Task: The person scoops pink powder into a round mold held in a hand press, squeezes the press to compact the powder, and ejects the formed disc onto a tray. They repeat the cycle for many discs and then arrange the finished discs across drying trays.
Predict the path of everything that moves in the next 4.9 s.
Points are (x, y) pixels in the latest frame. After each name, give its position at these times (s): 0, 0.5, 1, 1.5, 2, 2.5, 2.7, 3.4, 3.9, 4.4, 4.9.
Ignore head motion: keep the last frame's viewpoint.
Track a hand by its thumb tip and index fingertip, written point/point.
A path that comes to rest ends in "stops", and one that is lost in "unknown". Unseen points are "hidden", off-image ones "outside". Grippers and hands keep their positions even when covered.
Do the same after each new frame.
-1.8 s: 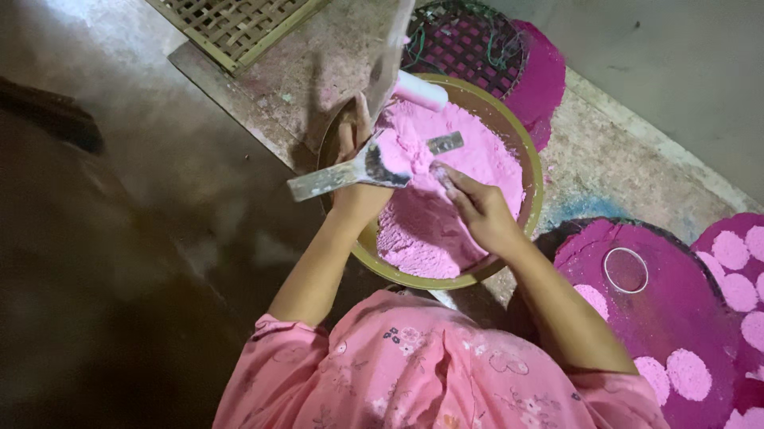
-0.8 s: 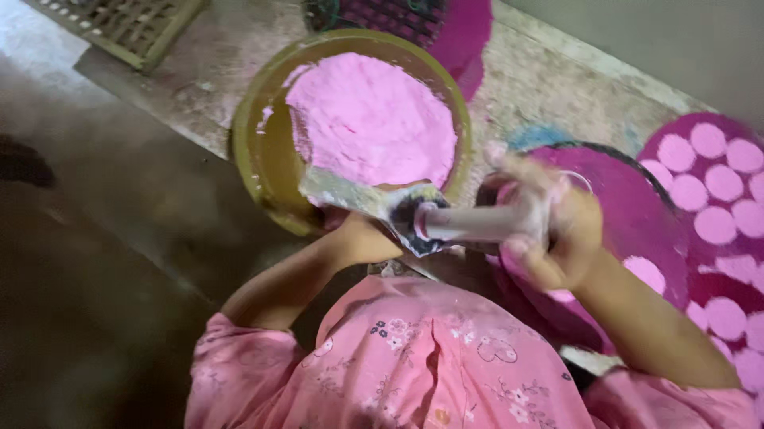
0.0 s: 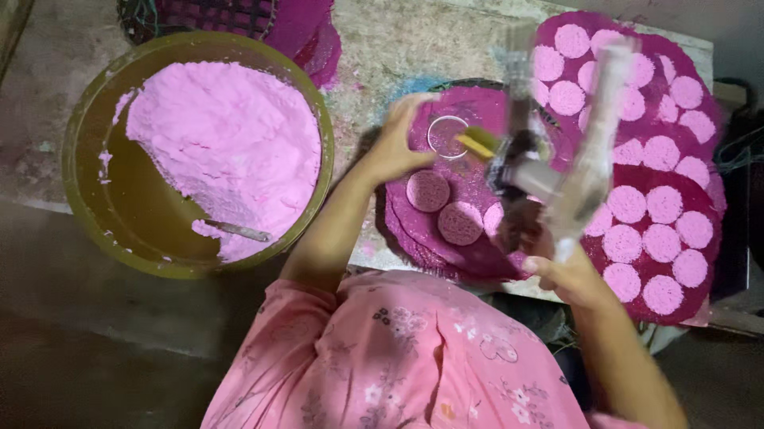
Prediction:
hand press with brass barrel: (540, 179) (586, 178) (566, 179) (445, 217) (451, 170) (453, 171) (446, 163) (439, 168) (439, 178) (537, 224) (558, 238)
white ring mold: (449, 136) (449, 136) (425, 189) (422, 200) (422, 200) (422, 200) (422, 200) (422, 200) (422, 200) (423, 207) (425, 210)
left hand: (436, 152)/(435, 97) (407, 204)/(368, 171) (413, 228)/(424, 208) (371, 130)/(412, 99) (370, 108)/(379, 93) (368, 115)/(383, 114) (359, 94)/(379, 100) (366, 100)/(377, 103) (376, 120)/(389, 119) (411, 234)/(426, 227) (424, 211)/(428, 206)
right hand: (529, 267)/(513, 212) (566, 261)/(552, 211) (541, 258)/(535, 209) (516, 242)/(470, 247) (501, 176)/(497, 217) (485, 182)/(498, 224) (475, 179)/(491, 201) (472, 184)/(483, 219) (473, 211)/(461, 212) (558, 281)/(523, 248) (577, 298)/(543, 261)

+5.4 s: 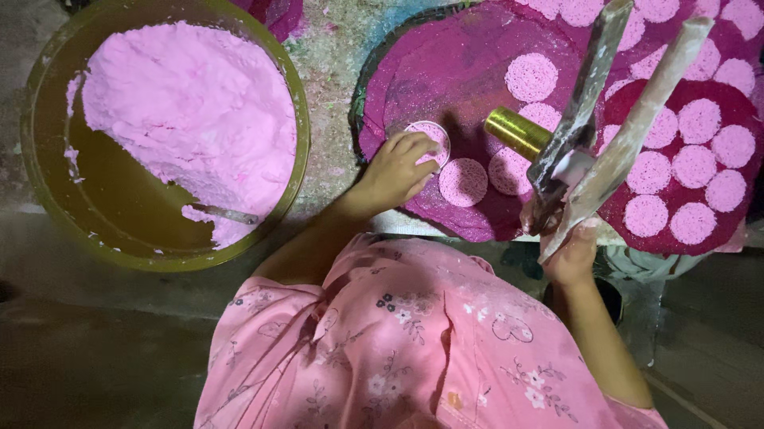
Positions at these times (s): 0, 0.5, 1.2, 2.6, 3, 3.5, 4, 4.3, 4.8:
hand press with brass barrel: (573, 164) (575, 163) (583, 156) (484, 105) (495, 86) (497, 90) (502, 86) (523, 82) (580, 123)
white ring mold: (425, 145) (426, 146) (427, 144) (471, 133) stops
left hand: (426, 179)/(434, 168) (419, 146)/(416, 137) (424, 175)/(422, 96) (379, 33)/(409, 54) (396, 5)/(422, 30) (398, 21)/(425, 41) (408, 12)/(447, 24) (449, 81)/(466, 93) (457, 167)/(475, 163)
right hand: (593, 227)/(559, 202) (594, 227)/(561, 198) (599, 216)/(559, 193) (524, 114)/(544, 160) (528, 105)/(538, 122) (532, 106)/(543, 131) (539, 102)/(549, 133) (561, 108)/(556, 140) (602, 161)/(560, 174)

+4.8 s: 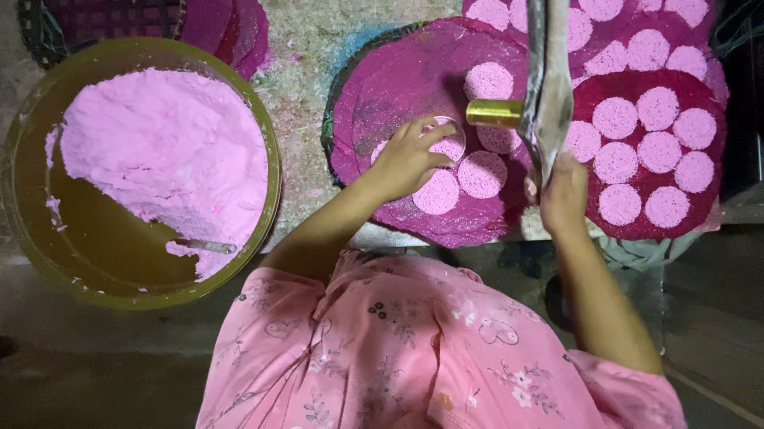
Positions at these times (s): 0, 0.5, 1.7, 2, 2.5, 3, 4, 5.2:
hand press with brass barrel: (543, 117) (566, 146) (575, 153) (578, 156) (586, 147) (591, 144) (212, 229) (60, 204)
white ring mold: (441, 141) (437, 141) (440, 142) (441, 142) (443, 139) (423, 86) (388, 48) (388, 48)
left hand: (432, 171)/(449, 166) (437, 165)/(441, 160) (443, 139)/(439, 133) (438, 133)/(446, 131) (454, 167)/(445, 103) (440, 112)/(412, 44) (197, 256)/(212, 226) (85, 194)/(71, 192)
right hand: (568, 150)/(532, 168) (587, 186)/(542, 192) (590, 195)/(548, 201) (593, 199)/(547, 203) (602, 188)/(554, 195) (593, 186)/(555, 190) (315, 206)/(317, 195) (137, 162)/(135, 163)

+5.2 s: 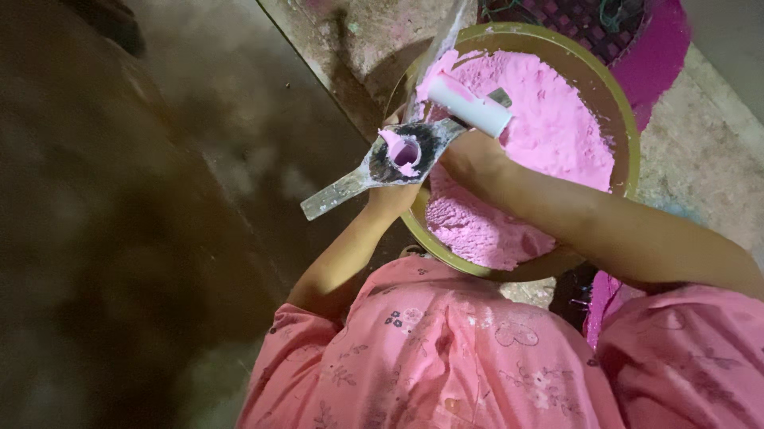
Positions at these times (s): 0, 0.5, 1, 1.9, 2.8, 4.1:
hand press with brass barrel: (408, 143) (413, 144) (474, 191) (467, 135) (465, 170) (472, 166)
metal spoon: hidden (493, 228) (572, 226) (557, 208) (553, 204) (526, 188)
left hand: (429, 156)/(426, 146) (431, 157)/(424, 145) (482, 190)/(490, 145) (468, 155)/(475, 117) (478, 193)/(487, 149) (473, 181)/(481, 122)
right hand: (452, 152)/(445, 147) (490, 244)/(494, 229) (610, 238)/(602, 215) (607, 234)/(601, 216) (644, 235)/(617, 214) (534, 218)/(530, 196)

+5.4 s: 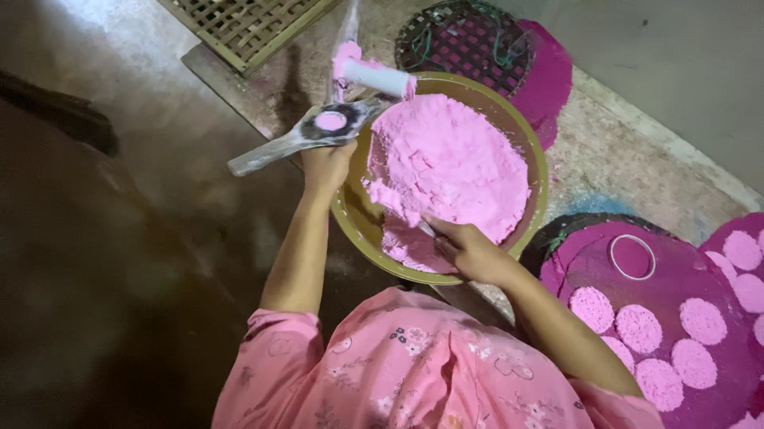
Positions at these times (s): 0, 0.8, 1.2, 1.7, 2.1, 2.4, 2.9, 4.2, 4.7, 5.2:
hand press with brass barrel: (334, 116) (516, 358) (605, 374) outside outside outside outside outside outside (671, 409)
metal spoon: (424, 225) (408, 260) stops
white ring mold: (633, 256) (633, 256) (633, 256) (633, 256) (633, 256) (548, 353) (529, 371) (585, 375) (611, 384) (611, 384)
round tray with magenta mesh: (645, 319) (645, 319) (645, 319) (609, 345) (637, 362) (626, 362) (608, 363) (650, 371) stops
left hand: (355, 139)/(349, 128) (500, 367)/(516, 330) (576, 380)/(589, 349) (525, 256)/(533, 238) (528, 356)/(541, 292) (521, 373)/(557, 312) (497, 320)/(485, 284) (558, 396)/(599, 337) (651, 351)/(719, 348) (629, 280)/(648, 283)
right hand: (440, 239)/(422, 212) (548, 416)/(572, 404) outside/(608, 396) outside outside outside outside outside outside outside

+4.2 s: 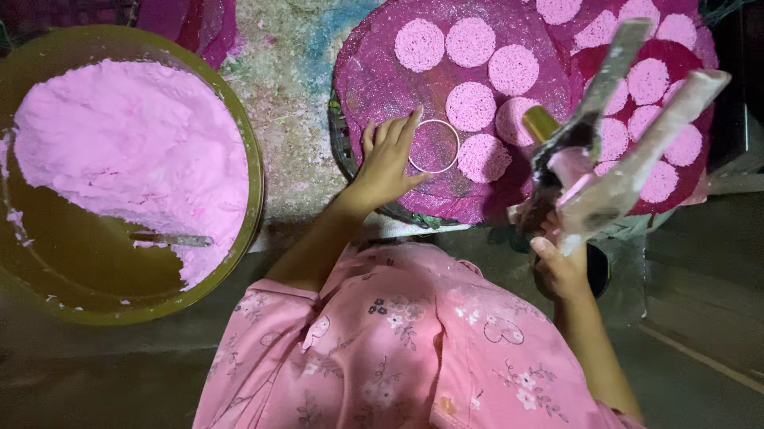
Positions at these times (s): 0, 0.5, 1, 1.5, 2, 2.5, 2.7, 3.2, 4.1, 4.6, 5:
hand press with brass barrel: (575, 169) (483, 179) (478, 117) (475, 119) (451, 120) (467, 110) (467, 101) (569, 105) (463, 96) (427, 65) (427, 43)
white ring mold: (433, 145) (435, 140) (435, 140) (435, 140) (435, 140) (435, 140) (435, 140) (441, 141) (419, 88) stops
left hand: (433, 178)/(418, 106) (384, 103)/(420, 45) (368, 40)/(379, 27) (374, 44)/(389, 44) (351, 32)/(364, 38) (365, 22)/(384, 26) (357, 10)/(386, 13) (437, 179)/(437, 108) (330, 2)/outside (295, 10)/(335, 24) outside
right hand: (539, 245)/(543, 200) (559, 201)/(525, 213) (535, 130)/(524, 175) (518, 129)/(531, 177) (492, 132)/(493, 177) (506, 124)/(516, 166) (501, 114)/(496, 141) (602, 166)/(560, 139) (518, 106)/(510, 145) (458, 68)/(484, 106) (460, 53)/(481, 61)

